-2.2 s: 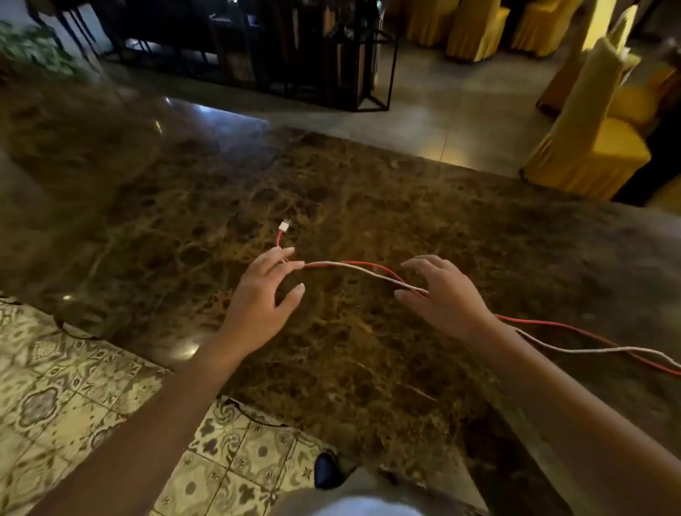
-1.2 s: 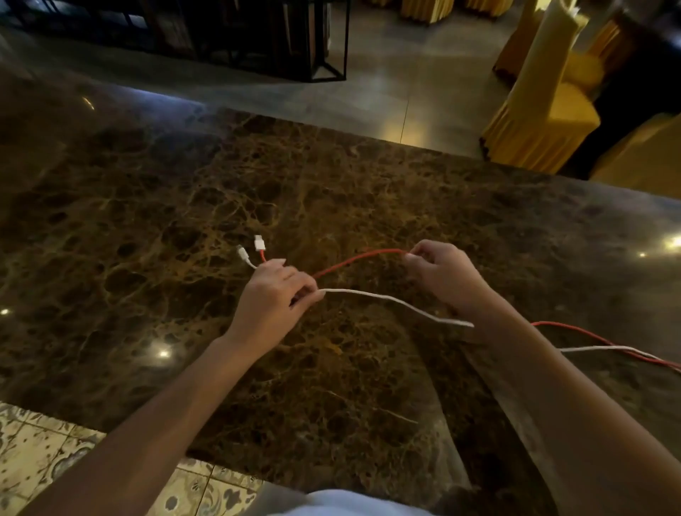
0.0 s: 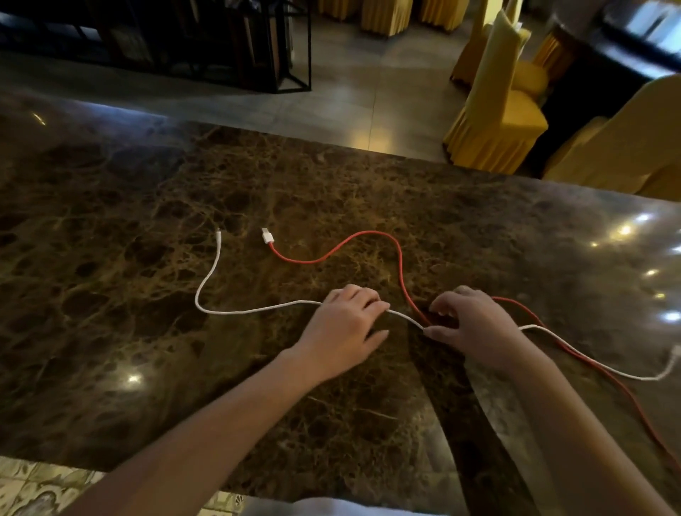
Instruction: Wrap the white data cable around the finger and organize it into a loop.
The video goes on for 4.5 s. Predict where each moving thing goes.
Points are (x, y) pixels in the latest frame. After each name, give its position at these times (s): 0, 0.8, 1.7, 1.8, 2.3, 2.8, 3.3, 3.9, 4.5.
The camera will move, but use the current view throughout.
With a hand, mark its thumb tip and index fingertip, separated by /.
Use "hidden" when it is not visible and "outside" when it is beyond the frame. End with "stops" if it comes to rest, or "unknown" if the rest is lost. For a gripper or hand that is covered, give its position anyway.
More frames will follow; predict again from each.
white data cable: (410, 318) (396, 355) (381, 308) (377, 302) (365, 302) (356, 302) (415, 269) (388, 249) (391, 297)
red data cable: (424, 317) (380, 265) (417, 293) (422, 282) (446, 244) (440, 250) stops
left hand: (388, 326)/(388, 299) (384, 337)/(379, 325) (363, 318)/(371, 320) (357, 313)/(368, 317) (349, 311)/(359, 317) (336, 302)/(336, 312) (290, 283)/(292, 282) (308, 293)/(312, 299) (349, 308)/(357, 316)
right hand: (423, 332)/(427, 312) (376, 251)/(389, 235) (445, 295)/(448, 291) (467, 257)/(467, 251) (488, 259)/(505, 237) (372, 314)/(373, 318) (465, 270)/(473, 247) (410, 237)/(413, 266) (357, 297)/(356, 242)

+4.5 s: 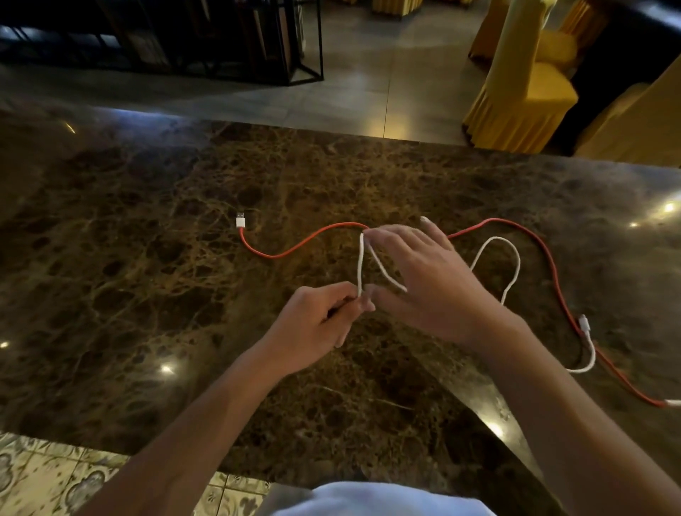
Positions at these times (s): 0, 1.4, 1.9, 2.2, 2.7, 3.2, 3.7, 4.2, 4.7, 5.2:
white data cable: (402, 287) (455, 279) (381, 318) (354, 327) (362, 321) (346, 306) (316, 290) (336, 310) (375, 359) (340, 296)
left hand: (360, 299)/(368, 307) (392, 311)/(396, 223) (353, 327)/(367, 262) (359, 338)/(388, 325) (387, 361)/(427, 304) (380, 334)/(392, 251) (346, 311)/(355, 236) (361, 333)/(385, 269) (396, 396)/(453, 345) (378, 325)/(402, 248)
right hand: (367, 288)/(365, 232) (338, 308)/(345, 327) (377, 330)/(388, 341) (363, 328)/(362, 336) (352, 276)/(357, 286) (341, 311)/(330, 315) (359, 327)/(357, 341) (373, 328)/(398, 346) (363, 308)/(368, 315) (330, 312)/(337, 343)

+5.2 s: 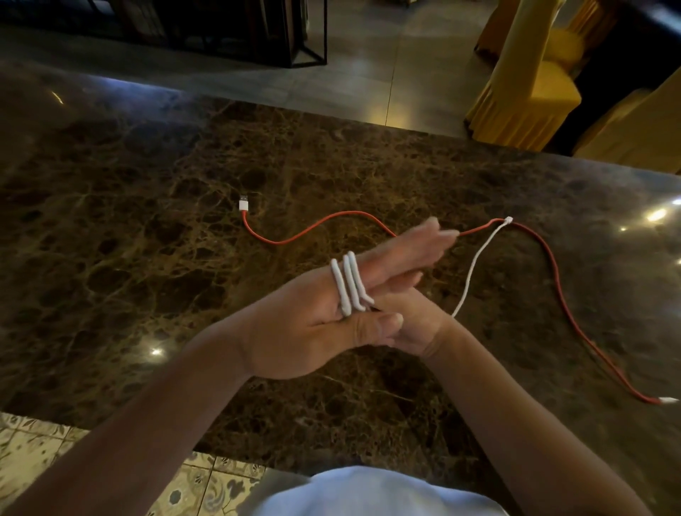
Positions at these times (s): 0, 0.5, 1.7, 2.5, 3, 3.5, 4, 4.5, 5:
white data cable: (351, 284) (336, 264) (386, 279) (348, 263) (388, 336) (348, 272) (314, 238) (332, 258) (326, 247)
left hand: (391, 315)/(419, 238) (378, 285)/(378, 213) (423, 318)/(452, 275) (382, 257)/(401, 245) (408, 352)/(431, 339) (364, 235)/(444, 247) (269, 178)/(359, 188) (291, 204)/(367, 210) (277, 182)/(372, 203)
right hand: (338, 300)/(343, 331) (355, 325)/(367, 347) (382, 293)/(373, 300) (394, 308)/(384, 317) (396, 319)/(396, 323) (373, 290)/(376, 297) (383, 280)/(388, 280) (364, 271)/(353, 275) (368, 290)/(367, 291)

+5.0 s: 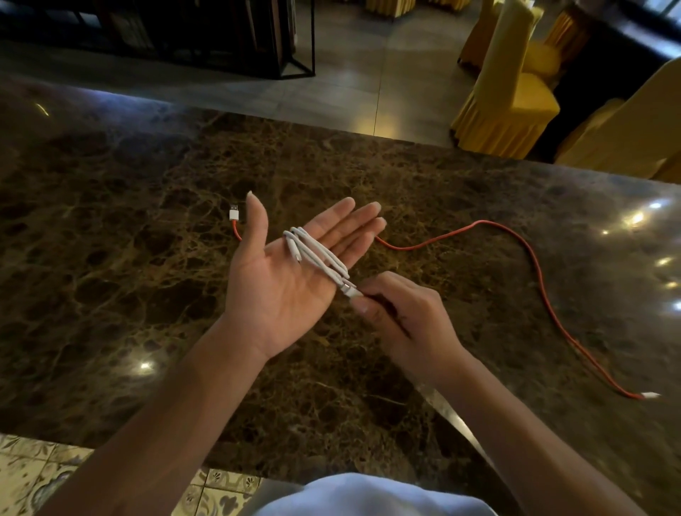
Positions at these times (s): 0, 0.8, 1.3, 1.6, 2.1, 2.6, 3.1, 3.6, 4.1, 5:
white data cable: (316, 254) (347, 267) (327, 260) (302, 249) (323, 264) (312, 245) (301, 250) (325, 262) (322, 251) (346, 280)
left hand: (267, 191)/(360, 211) (347, 222)/(393, 214) (328, 215)/(373, 212) (248, 183)/(338, 190) (278, 208)/(361, 207) (255, 201)/(336, 189) (248, 196)/(324, 207) (287, 218)/(353, 211) (293, 211)/(339, 205) (352, 232)/(380, 238)
right hand: (358, 295)/(357, 297) (385, 257)/(377, 266) (354, 261)/(338, 254) (355, 263)/(354, 238) (365, 267)/(337, 256) (319, 285)/(336, 284) (348, 301)/(364, 309) (348, 248)/(343, 246) (337, 267)/(340, 228) (363, 285)/(351, 272)

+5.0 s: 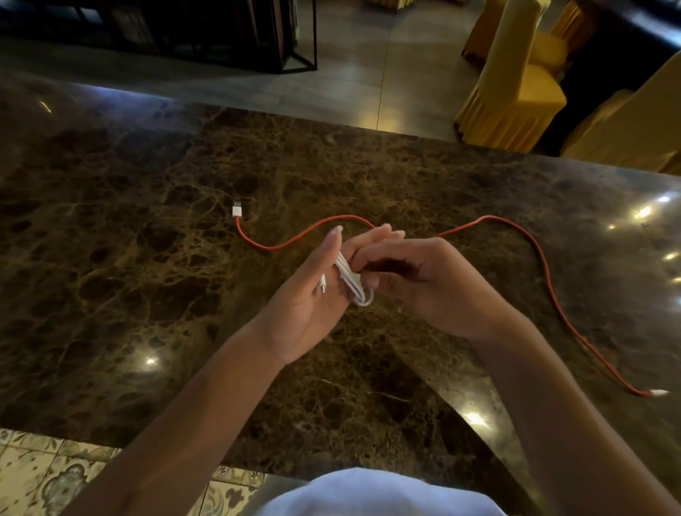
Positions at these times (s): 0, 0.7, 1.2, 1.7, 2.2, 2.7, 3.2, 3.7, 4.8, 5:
white data cable: (350, 278) (329, 259) (344, 271) (339, 264) (351, 279) (359, 267) (333, 257) (349, 283) (363, 313) (368, 326)
left hand: (357, 229)/(385, 235) (289, 217)/(355, 205) (322, 231)/(376, 227) (316, 222)/(352, 206) (348, 243)/(378, 246) (352, 235)/(390, 222) (355, 238)/(366, 227) (369, 249)/(396, 266) (346, 251)/(411, 278) (363, 265)/(411, 281)
right hand: (368, 282)/(355, 270) (364, 275)/(357, 256) (371, 283)/(349, 273) (346, 278)/(353, 255) (367, 244)/(361, 274) (381, 263)/(376, 252) (350, 291)/(348, 270) (356, 280)/(351, 294) (363, 308)/(340, 260) (367, 319)/(355, 299)

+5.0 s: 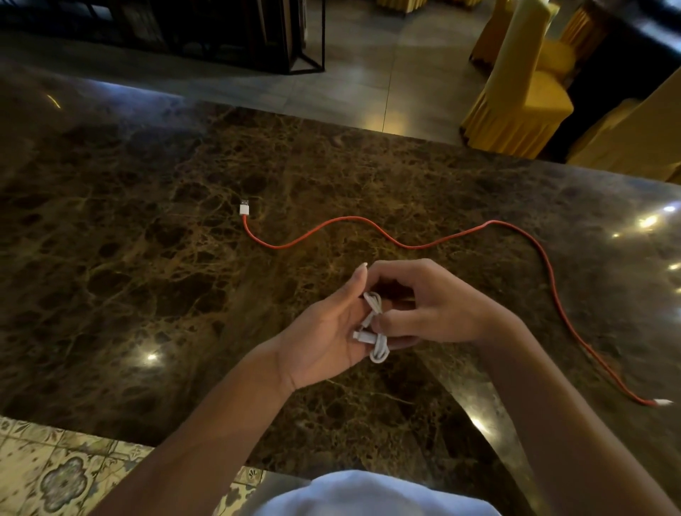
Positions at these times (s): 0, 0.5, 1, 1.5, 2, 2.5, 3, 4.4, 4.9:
white data cable: (373, 327) (357, 327) (347, 334) (346, 342) (351, 353) (351, 360) (343, 337) (358, 296) (360, 292)
left hand: (370, 267)/(417, 284) (378, 263)/(422, 303) (359, 270)/(388, 352) (370, 290)/(386, 367) (368, 282)/(412, 320) (373, 293)/(408, 357) (371, 284)/(374, 362) (334, 288)/(350, 291) (338, 298)/(338, 311)
right hand: (373, 320)/(361, 300) (352, 322)/(369, 303) (360, 301)/(363, 323) (352, 323)/(359, 331) (362, 349)/(362, 329) (358, 361)/(365, 351) (371, 325)/(363, 335) (352, 312)/(357, 305) (352, 303)/(367, 300)

